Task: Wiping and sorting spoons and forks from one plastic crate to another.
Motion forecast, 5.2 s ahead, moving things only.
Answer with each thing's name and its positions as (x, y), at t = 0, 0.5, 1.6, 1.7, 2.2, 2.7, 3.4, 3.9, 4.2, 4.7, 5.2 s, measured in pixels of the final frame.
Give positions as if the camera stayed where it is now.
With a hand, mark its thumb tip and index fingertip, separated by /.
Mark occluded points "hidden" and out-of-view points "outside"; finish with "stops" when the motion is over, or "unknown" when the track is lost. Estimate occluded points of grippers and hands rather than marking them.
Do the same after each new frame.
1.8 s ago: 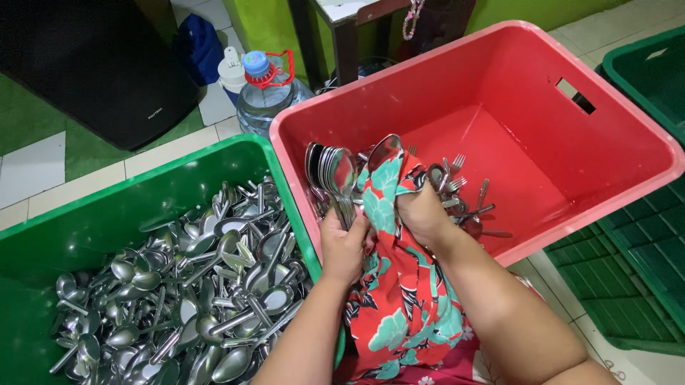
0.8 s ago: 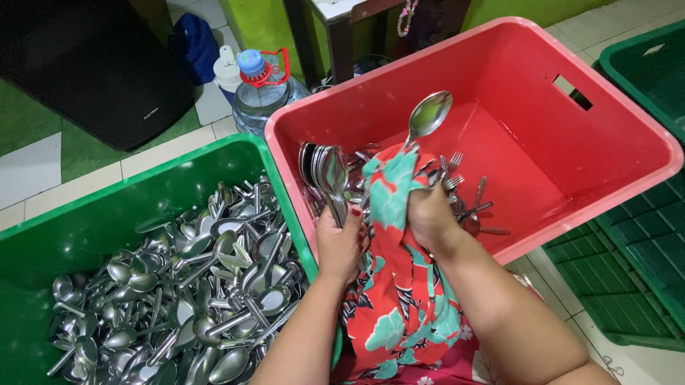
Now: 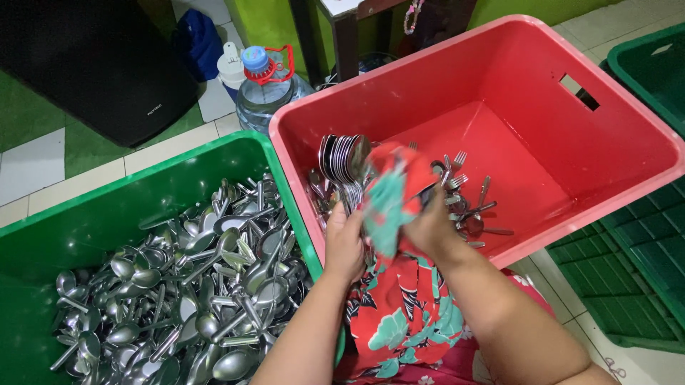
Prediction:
red floral cloth: (401, 267) (409, 265) (409, 261) (411, 262) (411, 260) (402, 274) (413, 263) (409, 267) (403, 273) (399, 278) (412, 256)
bunch of steel spoons: (346, 174) (358, 177) (359, 182) (359, 183) (349, 183) (333, 183) (342, 183) (339, 184) (339, 183) (349, 170) (355, 176)
steel spoon: hidden hidden hidden hidden (397, 181) (376, 168) (419, 155) (415, 144) (386, 122) hidden hidden
left hand: (366, 208)/(366, 202) (383, 212)/(378, 218) (382, 210)/(378, 217) (382, 209)/(376, 217) (376, 208)/(373, 217) (360, 205)/(363, 215) (370, 211)/(365, 218) (369, 208)/(366, 218) (364, 204)/(362, 215) (365, 204)/(371, 200) (377, 206)/(379, 213)
right hand: (381, 201)/(392, 154) (432, 147)/(410, 148) (409, 162)/(413, 158) (417, 160)/(423, 156) (446, 169)/(426, 172) (401, 178)/(399, 177) (438, 160)/(431, 159) (420, 159)/(412, 157) (400, 181)/(397, 164) (370, 220)/(364, 180) (446, 154)/(422, 146)

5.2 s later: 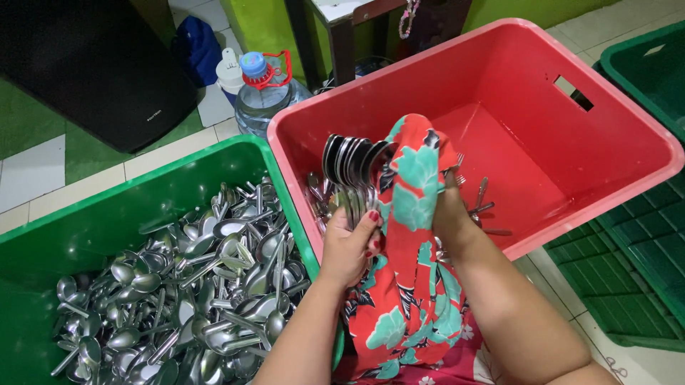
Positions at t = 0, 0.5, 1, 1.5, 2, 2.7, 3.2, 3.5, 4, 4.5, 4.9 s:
red floral cloth: (409, 257) (407, 263) (405, 263) (409, 265) (404, 264) (400, 270) (409, 265) (397, 273) (397, 278) (405, 265) (410, 266)
bunch of steel spoons: (351, 179) (359, 185) (351, 187) (351, 185) (343, 188) (334, 185) (339, 187) (329, 185) (342, 175) (348, 181) (358, 185)
steel spoon: hidden hidden hidden hidden (385, 173) (392, 161) (416, 155) (401, 135) (331, 226) (219, 354) (219, 354)
left hand: (373, 208)/(375, 215) (383, 215)/(376, 220) (375, 212)/(370, 221) (379, 209)/(371, 221) (370, 207)/(368, 220) (357, 206)/(356, 213) (363, 208)/(362, 216) (352, 204)/(353, 212) (359, 211)/(366, 205) (375, 214)/(375, 214) (386, 216)/(385, 215)
right hand: (440, 155)/(417, 148) (423, 156)/(414, 156) (409, 166)/(409, 163) (420, 162)/(411, 160) (407, 188)/(408, 174) (420, 167)/(411, 159) (433, 159)/(426, 160) (390, 182)/(394, 183) (351, 230)/(361, 214) (390, 184)/(387, 177) (433, 166)/(427, 184)

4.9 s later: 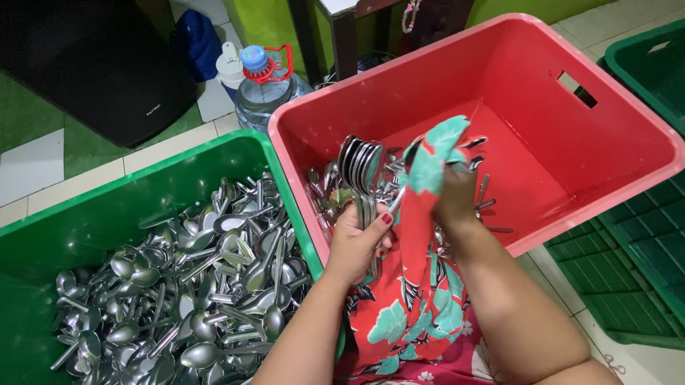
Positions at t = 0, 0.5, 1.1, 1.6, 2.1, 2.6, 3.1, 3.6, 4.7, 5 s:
bunch of steel spoons: (361, 181) (351, 181) (355, 180) (333, 181) (336, 179) (330, 180) (337, 179) (343, 172) (358, 183) (359, 183)
steel spoon: (407, 184) (405, 185) (403, 186) (381, 162) (415, 154) (423, 146) (382, 122) (215, 298) hidden hidden
left hand: (389, 213)/(387, 211) (377, 206)/(378, 210) (382, 208)/(381, 211) (366, 205)/(367, 209) (360, 205)/(362, 207) (366, 203)/(362, 208) (352, 207)/(358, 208) (359, 196)/(366, 194) (377, 207)/(376, 217) (378, 206)/(377, 218)
right hand: (436, 162)/(430, 180) (408, 156)/(400, 140) (439, 163)/(428, 167) (407, 170)/(400, 161) (417, 170)/(421, 161) (415, 155)/(404, 159) (363, 214)/(368, 200) (441, 144)/(444, 134) (411, 169)/(411, 155) (410, 168)/(420, 148)

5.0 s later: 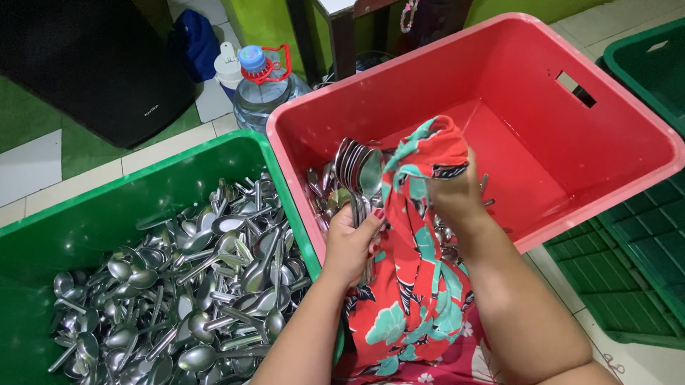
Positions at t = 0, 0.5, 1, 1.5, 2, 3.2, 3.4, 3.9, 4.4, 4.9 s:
red floral cloth: (412, 257) (410, 261) (400, 269) (408, 262) (400, 268) (409, 263) (410, 261) (411, 256) (410, 263) (404, 268)
bunch of steel spoons: (358, 183) (345, 183) (328, 184) (334, 183) (330, 183) (355, 183) (351, 184) (344, 181) (340, 187) (324, 189)
steel spoon: hidden (393, 183) (374, 158) (407, 152) (398, 127) (267, 287) stops
steel spoon: hidden hidden hidden hidden hidden hidden (398, 188) (396, 184) (394, 181) (382, 163)
left hand: (377, 207)/(376, 218) (374, 205)/(376, 220) (357, 205)/(360, 214) (359, 208)/(361, 209) (354, 199)/(357, 209) (384, 213)/(383, 211) (381, 211)/(382, 214) (374, 208)/(376, 215) (378, 210)/(378, 214) (364, 210)/(363, 214)
right hand: (409, 168)/(419, 148) (415, 176)/(411, 169) (369, 198)/(376, 179) (408, 177)/(413, 166) (381, 199)/(381, 184) (417, 162)/(420, 157) (427, 166)/(423, 165) (406, 173)/(425, 143) (426, 156)/(417, 169) (376, 188)/(383, 175)

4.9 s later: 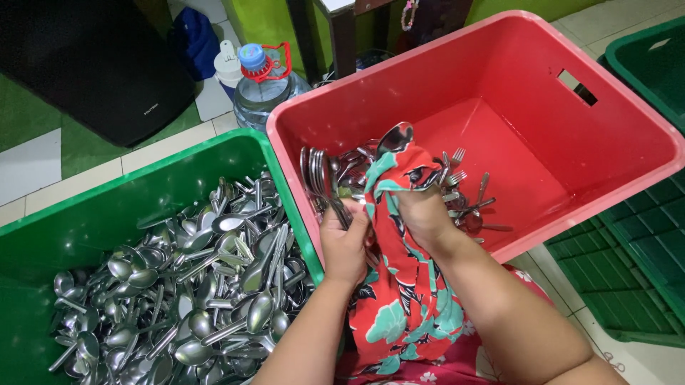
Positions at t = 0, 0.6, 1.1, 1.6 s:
steel spoon: (382, 163) (408, 154) (414, 142) (389, 118)
left hand: (364, 209)/(363, 213) (358, 212)/(363, 206) (369, 208)/(366, 209) (345, 201)/(357, 205)
right hand: (376, 187)/(383, 175) (401, 166)/(398, 167) (400, 166)/(399, 172) (381, 213)/(371, 197)

